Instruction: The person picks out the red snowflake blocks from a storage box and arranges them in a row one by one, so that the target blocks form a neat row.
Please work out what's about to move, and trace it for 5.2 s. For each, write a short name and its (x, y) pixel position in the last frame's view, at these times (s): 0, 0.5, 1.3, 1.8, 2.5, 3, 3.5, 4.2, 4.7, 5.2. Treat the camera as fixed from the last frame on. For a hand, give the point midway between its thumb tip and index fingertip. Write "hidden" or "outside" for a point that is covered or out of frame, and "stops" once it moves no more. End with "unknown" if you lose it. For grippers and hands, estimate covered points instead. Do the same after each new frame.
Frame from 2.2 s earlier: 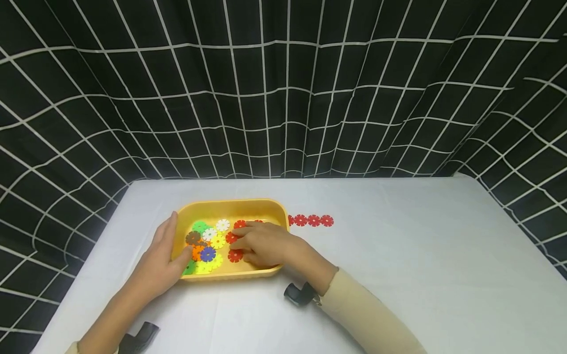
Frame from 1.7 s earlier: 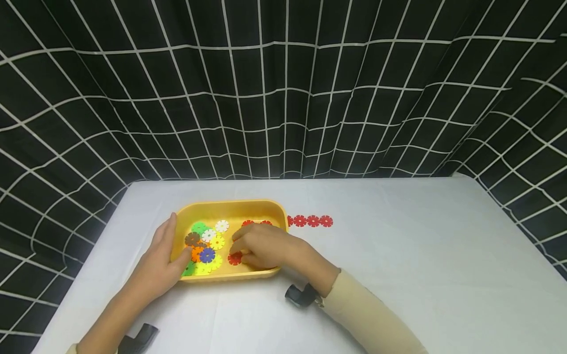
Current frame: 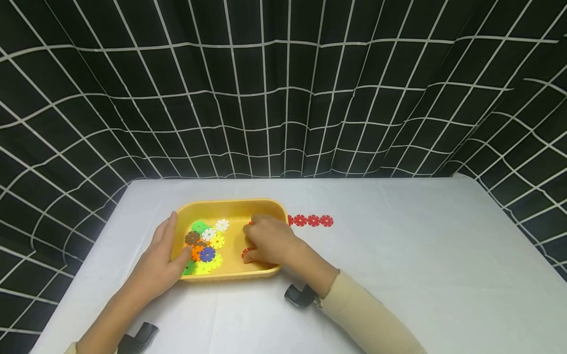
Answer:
red snowflake block: (248, 255) (250, 255) (253, 259) (251, 261) (252, 261) (252, 260) (249, 240) (264, 217) (268, 221) (274, 217)
right hand: (255, 254) (254, 255) (257, 256) (257, 259) (257, 262) (260, 261) (253, 245) (266, 220) (272, 219) (279, 214)

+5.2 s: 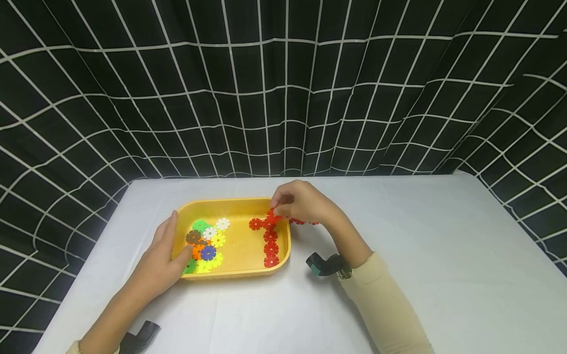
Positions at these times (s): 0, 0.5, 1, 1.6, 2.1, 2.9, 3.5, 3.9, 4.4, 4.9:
red snowflake block: (274, 215) (285, 215) (305, 213) (337, 217) stops
right hand: (278, 213) (288, 212) (310, 208) (340, 211) (342, 211) (349, 218) (345, 218) (343, 215) (317, 200) (272, 250)

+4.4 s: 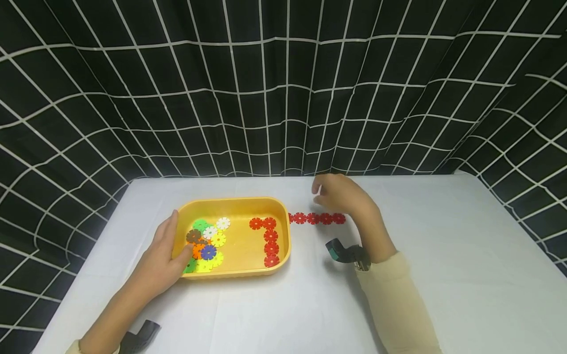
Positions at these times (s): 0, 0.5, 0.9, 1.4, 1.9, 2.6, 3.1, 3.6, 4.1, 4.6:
red snowflake block: (271, 248) hidden hidden hidden hidden (257, 250) (258, 252) (254, 251) (253, 249) (260, 238)
right hand: (318, 200) (272, 249) (272, 251) (269, 249) (264, 250) (264, 251) (265, 253) (258, 249) (256, 246) (265, 234)

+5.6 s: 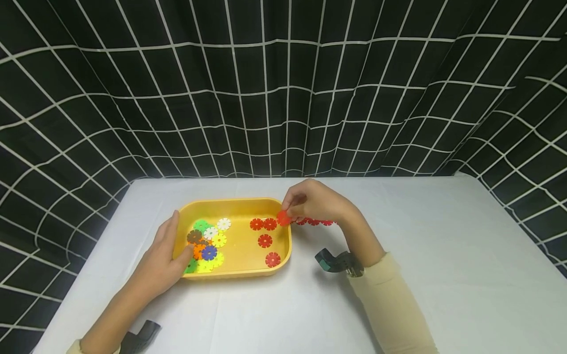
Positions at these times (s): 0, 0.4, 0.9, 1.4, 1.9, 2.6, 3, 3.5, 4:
red snowflake block: (284, 217) (302, 209) (329, 209) (353, 215) stops
right hand: (291, 215) (310, 206) (338, 204) (359, 210) (358, 213) (332, 204) (269, 231) (269, 254) (268, 255)

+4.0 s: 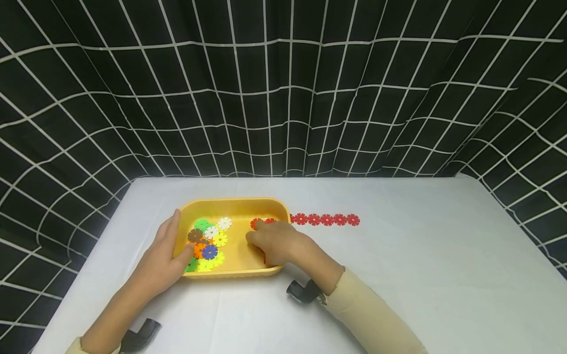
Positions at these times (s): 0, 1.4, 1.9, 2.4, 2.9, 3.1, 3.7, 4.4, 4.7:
red snowflake block: hidden (254, 248) (253, 250) (254, 260) (259, 244) (265, 242) (291, 235) (309, 276) (311, 275)
right hand: (269, 254) (263, 255) (260, 256) (256, 261) (262, 238) (270, 235) (295, 227) (315, 280) (317, 270)

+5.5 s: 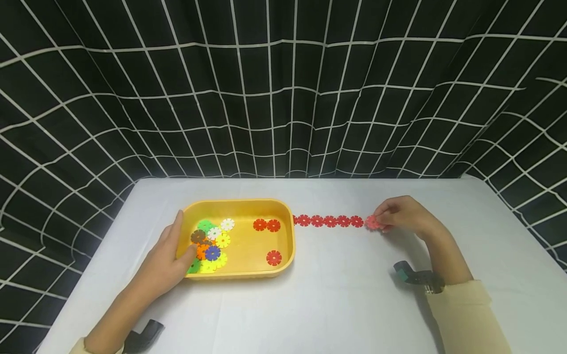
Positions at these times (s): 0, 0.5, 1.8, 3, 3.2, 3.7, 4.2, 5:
red snowflake block: (260, 225) (260, 225) (260, 223) (260, 243) (260, 244) (257, 247) (250, 255) (250, 237)
right hand: (380, 219) (381, 217) (266, 246) (270, 242) (269, 243) (268, 244) (262, 248) (258, 235)

